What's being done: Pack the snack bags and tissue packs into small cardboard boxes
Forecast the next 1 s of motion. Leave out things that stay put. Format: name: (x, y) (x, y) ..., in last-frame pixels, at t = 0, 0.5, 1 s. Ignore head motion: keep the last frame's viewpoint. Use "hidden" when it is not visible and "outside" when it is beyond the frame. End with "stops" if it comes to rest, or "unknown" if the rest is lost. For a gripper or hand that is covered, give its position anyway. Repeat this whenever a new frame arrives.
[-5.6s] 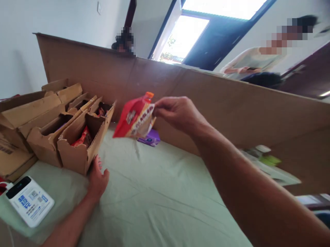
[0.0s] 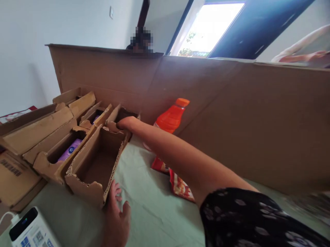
red snack bag: (210, 163) (202, 160) hidden

